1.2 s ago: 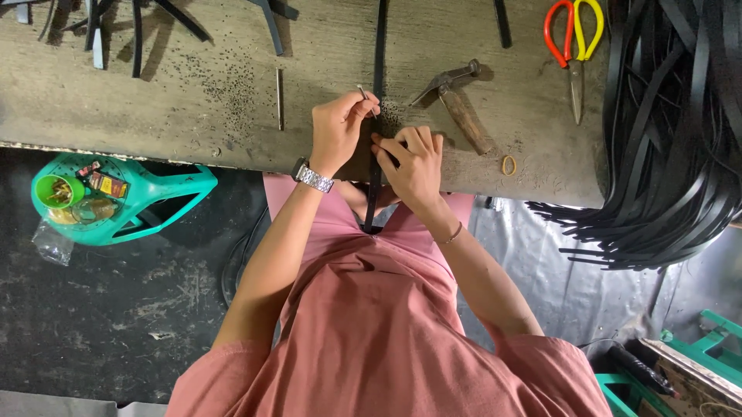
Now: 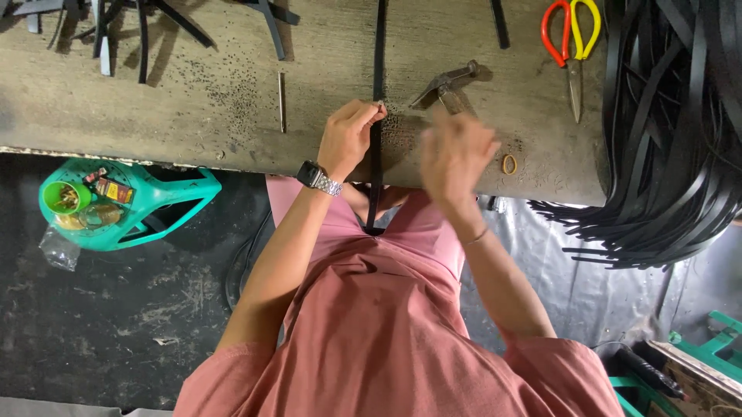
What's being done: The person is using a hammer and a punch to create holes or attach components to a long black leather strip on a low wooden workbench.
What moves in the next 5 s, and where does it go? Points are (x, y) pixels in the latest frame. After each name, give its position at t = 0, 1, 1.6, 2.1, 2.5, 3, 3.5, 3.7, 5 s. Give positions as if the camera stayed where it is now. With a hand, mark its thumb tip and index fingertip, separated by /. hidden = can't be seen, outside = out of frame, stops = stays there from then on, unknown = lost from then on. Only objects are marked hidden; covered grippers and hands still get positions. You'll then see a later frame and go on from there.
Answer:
wooden-handled hammer: (456, 104) (416, 131) (432, 130) (493, 103) (498, 104) (498, 104) (498, 104) (498, 104) (554, 118)
small metal hole punch: (379, 110) (377, 114) (387, 111) (381, 119) (380, 114) (364, 83) (370, 88) (372, 89) (379, 101)
left hand: (370, 109)/(382, 115) (383, 116)/(381, 122) (391, 110)/(387, 118) (391, 119)/(390, 114) (388, 114)/(383, 118) (362, 73)/(363, 77) (372, 82)/(374, 85) (376, 86)/(376, 92) (380, 101)/(383, 106)
right hand: (433, 130)/(434, 117) (414, 153)/(429, 143) (423, 150)/(445, 155) (488, 121)/(503, 101) (377, 133)/(393, 124) (377, 131)/(383, 104) (380, 134)/(384, 109) (379, 133)/(385, 112) (431, 133)/(444, 132)

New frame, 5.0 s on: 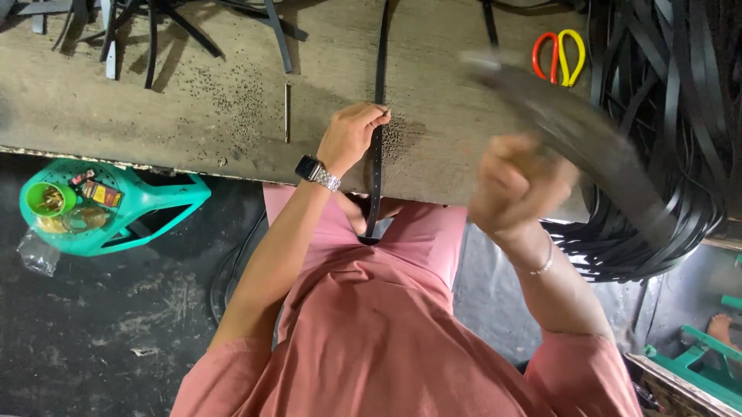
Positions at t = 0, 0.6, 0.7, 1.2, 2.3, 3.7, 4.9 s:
wooden-handled hammer: (547, 137) (514, 101) (488, 117) (494, 120) (494, 120) (423, 99) (532, 134)
small metal hole punch: (383, 115) (385, 116) (387, 114) (371, 97) (372, 85) (384, 98) (386, 99)
left hand: (383, 114)/(386, 119) (389, 117)/(386, 120) (394, 115)/(388, 117) (372, 89)/(374, 102) (376, 79)/(379, 89) (384, 99)/(384, 106) (380, 104)/(385, 105)
right hand: (433, 147)/(445, 146) (504, 116)/(523, 111) (483, 133)/(498, 117) (382, 125)/(392, 119) (381, 122)/(385, 98) (414, 119)/(434, 135) (416, 129)/(434, 141)

